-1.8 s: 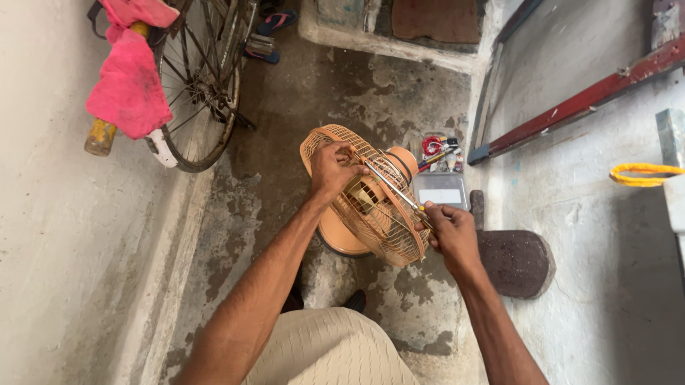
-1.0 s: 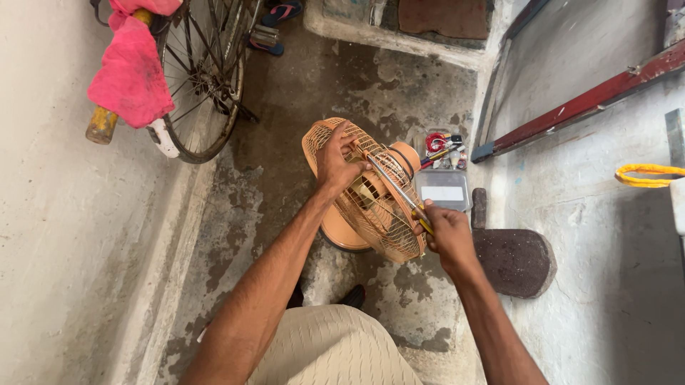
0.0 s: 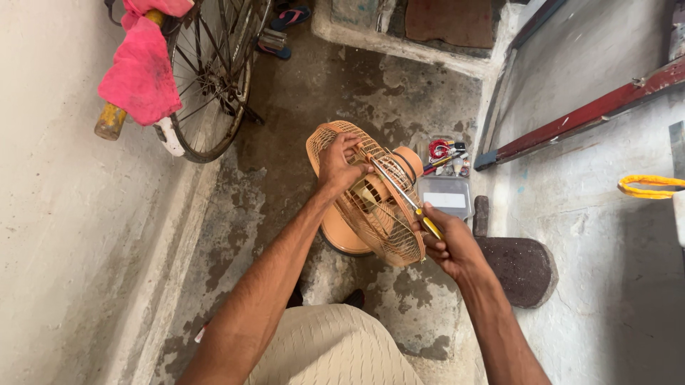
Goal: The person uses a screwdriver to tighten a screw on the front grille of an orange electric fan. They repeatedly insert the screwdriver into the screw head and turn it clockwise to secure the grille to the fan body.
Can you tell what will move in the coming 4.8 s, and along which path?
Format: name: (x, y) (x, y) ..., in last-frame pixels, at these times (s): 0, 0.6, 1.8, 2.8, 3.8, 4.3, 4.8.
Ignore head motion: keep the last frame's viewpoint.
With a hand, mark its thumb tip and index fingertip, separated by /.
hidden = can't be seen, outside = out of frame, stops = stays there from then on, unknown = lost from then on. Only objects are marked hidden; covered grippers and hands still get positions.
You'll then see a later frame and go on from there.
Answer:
right hand: (425, 207)/(419, 221) (419, 215)/(425, 211) (423, 204)/(408, 220) (414, 217)/(413, 217) (414, 228)/(424, 214) (424, 210)/(412, 220) (424, 209)/(422, 212)

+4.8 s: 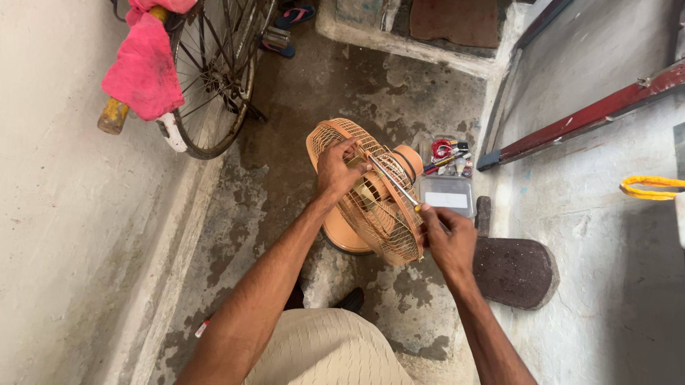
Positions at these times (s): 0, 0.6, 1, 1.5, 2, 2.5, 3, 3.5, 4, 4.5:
yellow-handled screwdriver: (411, 200) (413, 202) (411, 205) (414, 204) (417, 207) (420, 205) (424, 206) (421, 211) (419, 205) (427, 200)
right hand: (424, 210)/(422, 213) (418, 214)/(427, 210) (414, 223)/(428, 212) (426, 208)/(426, 213) (436, 234)/(444, 220) (449, 220)/(442, 224) (435, 225)/(440, 217) (423, 233)/(448, 218) (442, 222)/(435, 222) (438, 218)/(448, 210)

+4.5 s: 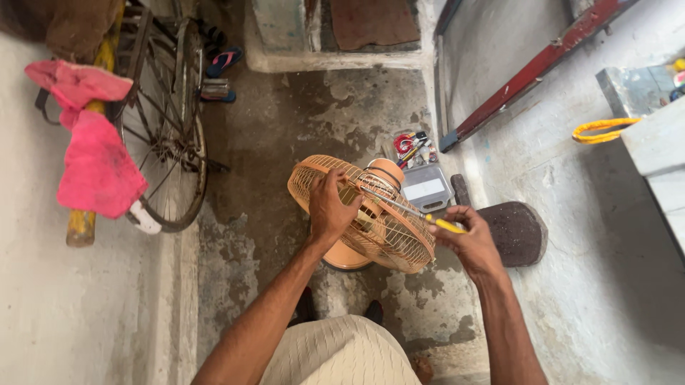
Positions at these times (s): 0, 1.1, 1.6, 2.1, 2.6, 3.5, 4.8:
yellow-handled screwdriver: (422, 215) (511, 175) (629, 66) (628, 76) (635, 66) stops
left hand: (362, 199)/(343, 172) (375, 189)/(365, 160) (533, 103)/(545, 56) (535, 117)/(551, 79) (496, 116)/(504, 79) (370, 62)/(352, 28) outside
right hand: (435, 226)/(441, 214) (538, 195)/(520, 204) (589, 109)/(585, 110) (591, 114)/(592, 116) (586, 88)/(583, 84) (404, 53)/(430, 28) outside

